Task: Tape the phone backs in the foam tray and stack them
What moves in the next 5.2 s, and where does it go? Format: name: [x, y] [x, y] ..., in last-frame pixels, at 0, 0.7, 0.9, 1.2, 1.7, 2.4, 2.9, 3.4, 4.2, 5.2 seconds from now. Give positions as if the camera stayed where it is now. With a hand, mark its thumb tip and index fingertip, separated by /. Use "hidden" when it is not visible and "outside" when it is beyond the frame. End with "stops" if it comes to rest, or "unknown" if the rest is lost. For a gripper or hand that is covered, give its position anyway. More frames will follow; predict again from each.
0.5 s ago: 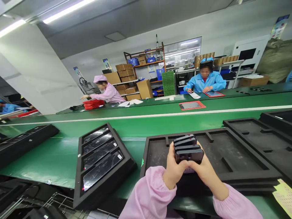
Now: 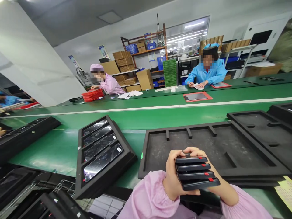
stack of black phones: [196, 173] [197, 182] [196, 183] [183, 152] [182, 148] [179, 143] [182, 151] [183, 145] [191, 169] [194, 179]
left hand: [198, 201]/[180, 152] [192, 178]/[185, 161] [193, 183]/[184, 162] [182, 153]/[174, 140] [172, 126]/[173, 125] [174, 123]/[176, 125] [178, 126]/[178, 126] [176, 122]/[175, 122] [191, 173]/[181, 158] [188, 176]/[183, 161]
right hand: [189, 173]/[190, 158] [189, 177]/[192, 162] [189, 177]/[192, 163] [185, 159]/[183, 144] [179, 137]/[179, 135] [178, 129]/[179, 129] [181, 129]/[180, 121] unknown

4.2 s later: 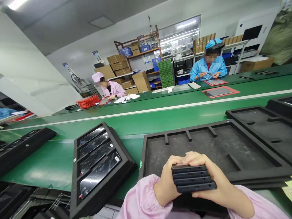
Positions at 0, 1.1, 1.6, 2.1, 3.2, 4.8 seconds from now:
stack of black phones: [193, 178] [197, 191] [196, 189] [196, 191] [195, 184] [204, 173]
right hand: [194, 194]/[190, 168] [199, 204]/[195, 180] [197, 205]/[196, 181] [196, 203]/[195, 182] [196, 202]/[192, 172] [228, 174]/[203, 156]

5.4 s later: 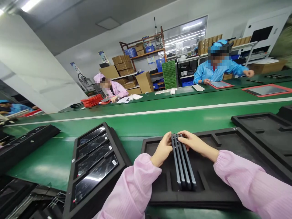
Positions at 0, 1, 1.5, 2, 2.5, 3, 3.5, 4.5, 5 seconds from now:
stack of black phones: [183, 162] [183, 160] [184, 161] [185, 164] [184, 162] [185, 164] [188, 158] outside [210, 217]
left hand: [172, 151]/[175, 133] [175, 143]/[175, 135] [177, 143]/[175, 136] [178, 144]/[176, 136] [178, 148]/[176, 133] [181, 148]/[176, 133] [204, 198]/[190, 186] outside outside/[213, 216]
right hand: [176, 138]/[177, 136] [181, 140]/[176, 136] [179, 140]/[177, 137] [178, 143]/[177, 137] [182, 147]/[176, 135] [180, 149]/[177, 133] [178, 154]/[180, 133] outside unknown

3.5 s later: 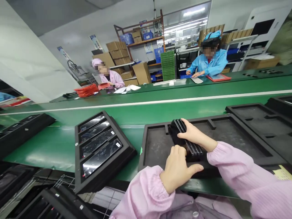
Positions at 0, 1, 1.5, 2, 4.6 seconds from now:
stack of black phones: [186, 140] [210, 183] [204, 176] [205, 179] [204, 183]
left hand: [199, 168]/[188, 160] outside/[219, 183] [211, 209]/[207, 176] [215, 209]/[209, 171] [192, 162]/[195, 158]
right hand: [178, 136]/[180, 119] [223, 185]/[210, 189] unknown

